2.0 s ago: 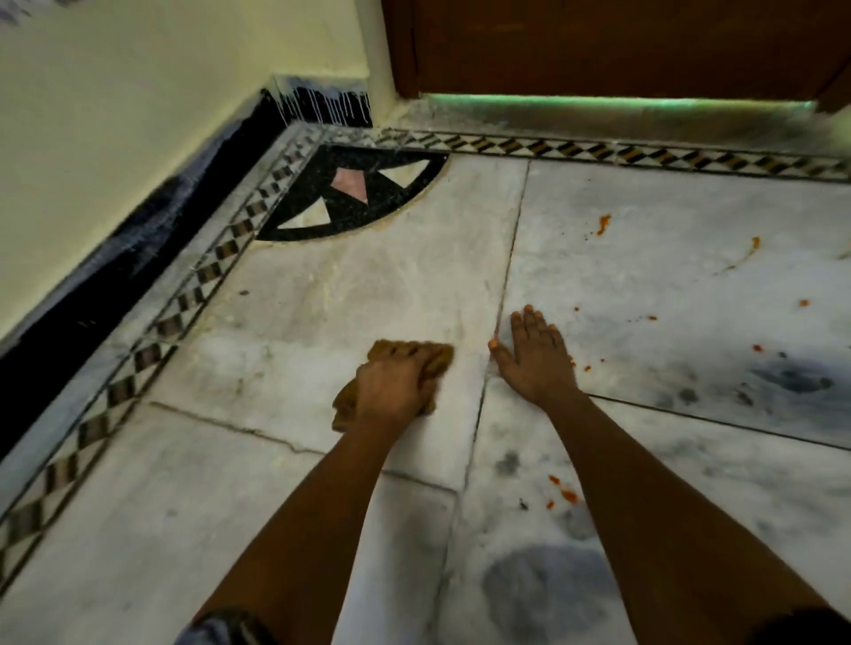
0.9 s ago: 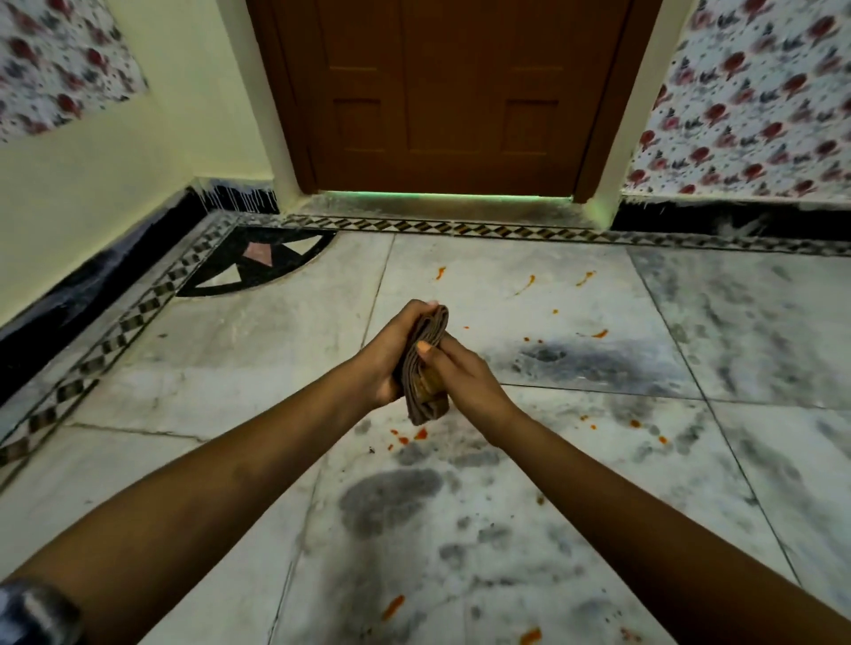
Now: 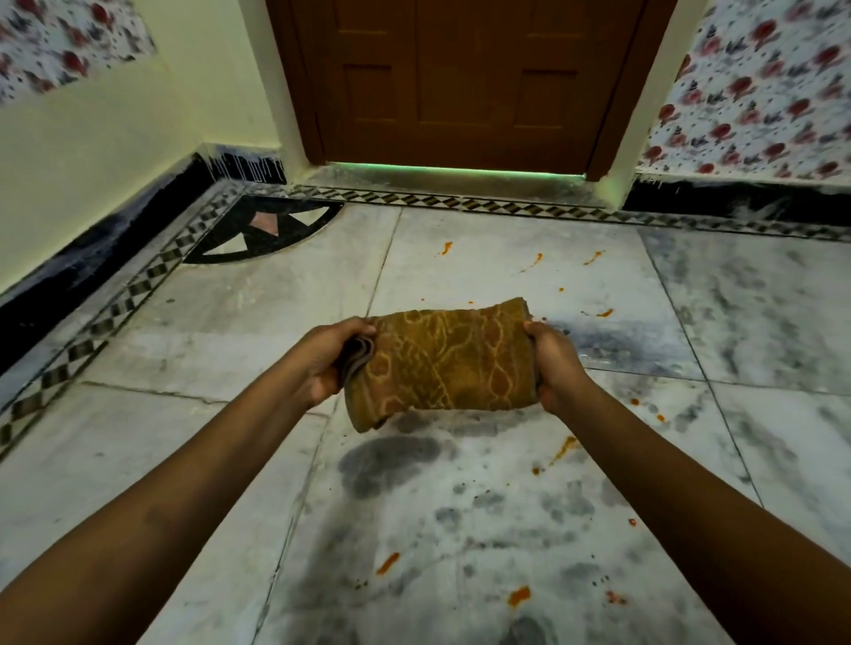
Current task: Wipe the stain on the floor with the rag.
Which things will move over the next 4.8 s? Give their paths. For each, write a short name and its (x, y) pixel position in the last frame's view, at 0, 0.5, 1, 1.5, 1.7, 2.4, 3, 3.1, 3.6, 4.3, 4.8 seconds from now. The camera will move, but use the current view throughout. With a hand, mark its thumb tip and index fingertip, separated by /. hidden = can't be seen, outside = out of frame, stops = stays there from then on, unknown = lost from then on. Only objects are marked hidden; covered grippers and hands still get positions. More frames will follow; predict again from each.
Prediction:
brown patterned rag: (441, 362) (404, 350) (436, 383) (409, 396) (424, 378) (380, 323) (416, 337) (414, 334) (414, 311) (459, 288) (454, 294)
left hand: (378, 330)/(384, 335) (371, 293)/(373, 287) (474, 328)/(475, 339) (388, 347)/(380, 321) (383, 343)/(377, 345) (384, 293)/(390, 296) (440, 339)/(434, 314) (433, 332)/(428, 309) (427, 310)/(420, 289) (481, 290)/(474, 270) (476, 294)/(469, 273)
right hand: (525, 322)/(506, 327) (494, 344)/(473, 347) (473, 342)/(423, 342) (414, 365)/(410, 368) (421, 356)/(417, 354) (457, 359)/(473, 333) (490, 346)/(517, 329) stops

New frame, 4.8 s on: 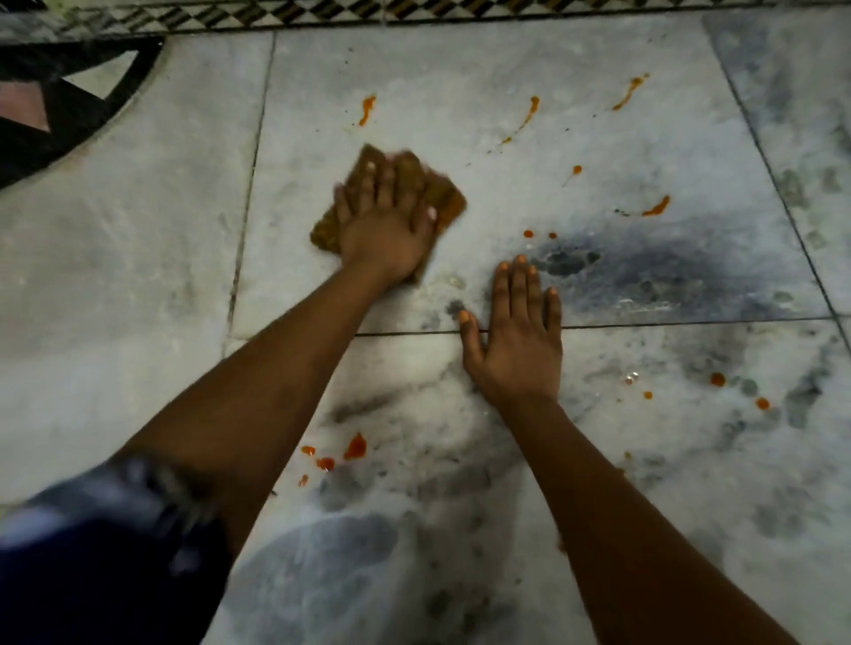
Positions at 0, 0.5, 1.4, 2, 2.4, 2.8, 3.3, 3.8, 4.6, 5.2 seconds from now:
brown patterned rag: (390, 210) (303, 164) (372, 137) (353, 121) (372, 112) (337, 98) (338, 169) (419, 212) (512, 200) (499, 130)
left hand: (428, 206)/(412, 163) (332, 151)/(310, 119) (406, 142)/(405, 106) (388, 128)/(390, 91) (406, 117)/(403, 85) (377, 91)/(362, 60) (395, 175)/(371, 131) (467, 206)/(446, 172) (553, 189)/(521, 143) (545, 125)/(518, 90)
right hand: (467, 309)/(506, 263) (423, 259)/(450, 215) (426, 262)/(453, 219) (426, 264)/(452, 219) (426, 263)/(451, 220) (426, 262)/(453, 219) (426, 259)/(452, 217) (658, 254)/(702, 219) (665, 259)/(713, 227) (667, 259)/(713, 226)

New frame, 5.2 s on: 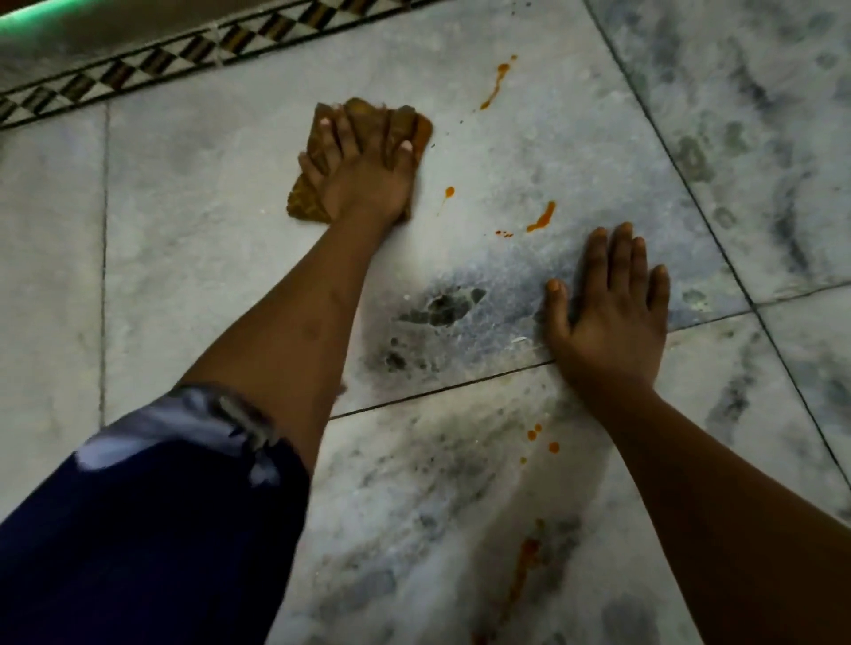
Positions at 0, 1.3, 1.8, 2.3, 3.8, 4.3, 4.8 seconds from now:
brown patterned rag: (360, 161) (420, 146) (518, 169) (508, 201) (497, 4) (517, 13) (460, 46)
left hand: (405, 146)/(370, 110) (463, 136)/(435, 94) (576, 168)/(567, 123) (555, 205)/(556, 151) outside (574, 6)/outside (530, 44)/(492, 5)
right hand: (556, 281)/(606, 227) (558, 279)/(607, 226) (558, 279)/(610, 228) (562, 275)/(616, 227) (565, 212)/(614, 164) stops

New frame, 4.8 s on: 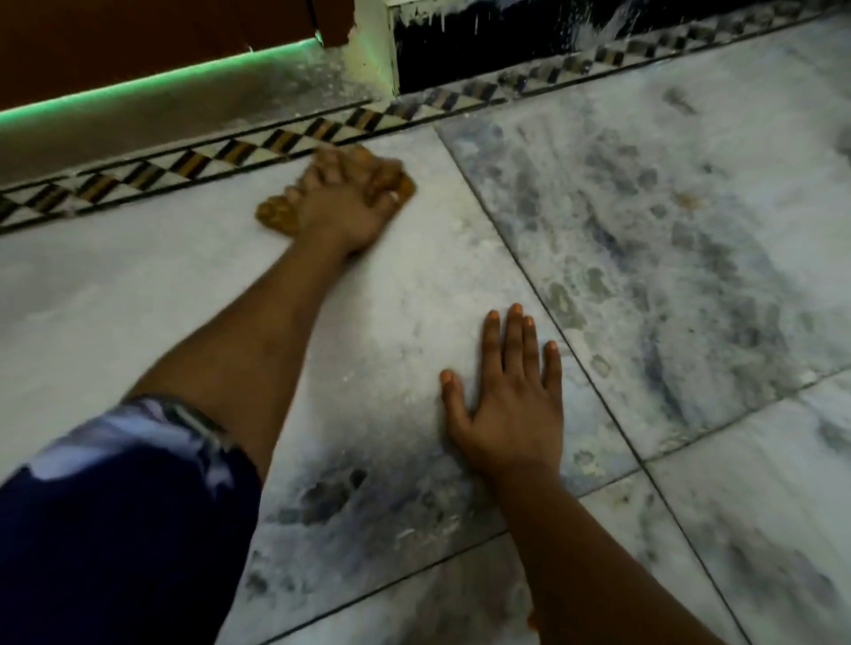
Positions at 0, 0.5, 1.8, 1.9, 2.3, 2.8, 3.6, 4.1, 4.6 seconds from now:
brown patterned rag: (336, 195) (296, 271) outside hidden outside outside outside outside outside
left hand: (403, 196)/(366, 158) (358, 266)/(327, 226) outside outside outside outside outside outside outside
right hand: (448, 368)/(495, 311) (451, 372)/(497, 306) outside outside outside outside outside outside outside

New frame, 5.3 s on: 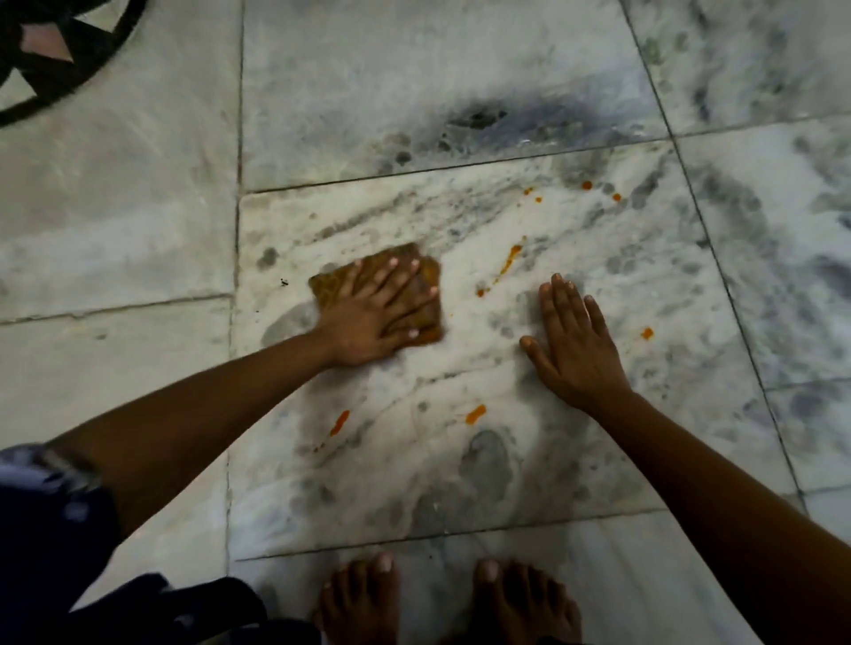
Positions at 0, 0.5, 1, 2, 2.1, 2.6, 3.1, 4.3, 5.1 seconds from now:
brown patterned rag: (380, 295) (461, 256) (474, 216) (482, 235) (484, 241) (511, 176) (504, 171) (597, 192) (634, 348)
left hand: (421, 330)/(430, 283) (507, 261)/(498, 222) (515, 215)/(498, 178) (538, 242)/(516, 207) (539, 253)/(518, 220) (555, 174)/(536, 149) (543, 162)/(527, 136) (646, 203)/(648, 167) (692, 379)/(695, 343)
right hand: (524, 335)/(546, 291) (558, 328)/(588, 286) (561, 329)/(588, 285) (647, 339)/(685, 299) (670, 340)/(711, 305) (668, 341)/(706, 306) (666, 341)/(704, 306) (669, 343)/(707, 308) (697, 410)/(722, 372)

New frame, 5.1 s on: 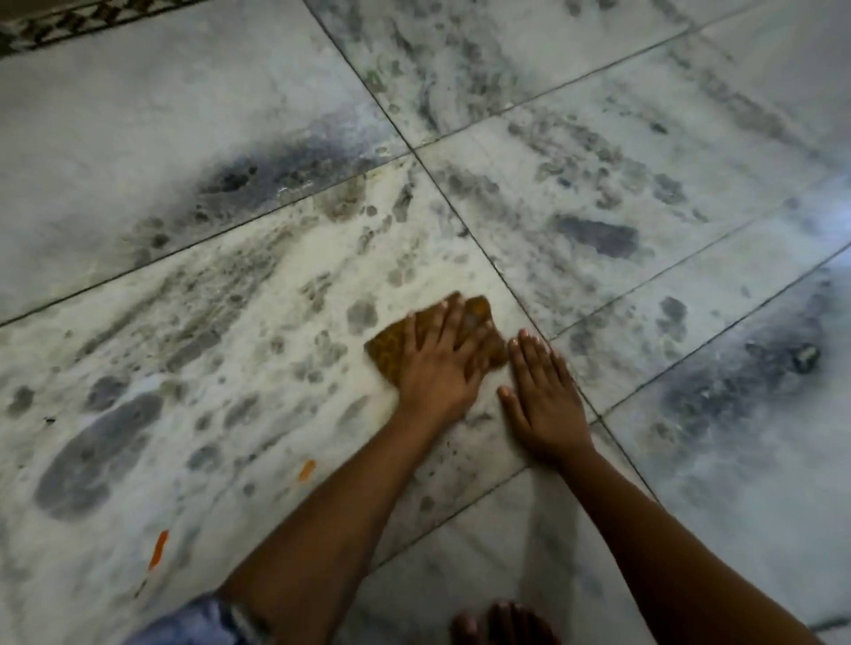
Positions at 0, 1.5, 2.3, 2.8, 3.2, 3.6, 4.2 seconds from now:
brown patterned rag: (435, 346) (370, 323) (273, 365) (245, 447) (272, 522) (188, 409) (181, 562)
left hand: (484, 357)/(483, 322) (418, 326)/(403, 292) (320, 359)/(303, 324) (296, 444)/(290, 404) (313, 536)/(324, 479) (233, 395)/(210, 355) (230, 551)/(214, 503)
right hand: (502, 381)/(514, 338) (499, 386)/(512, 337) (392, 400)/(386, 357) (361, 420)/(361, 372) (358, 421)/(358, 371) (358, 421)/(360, 369) (310, 454)/(304, 398)

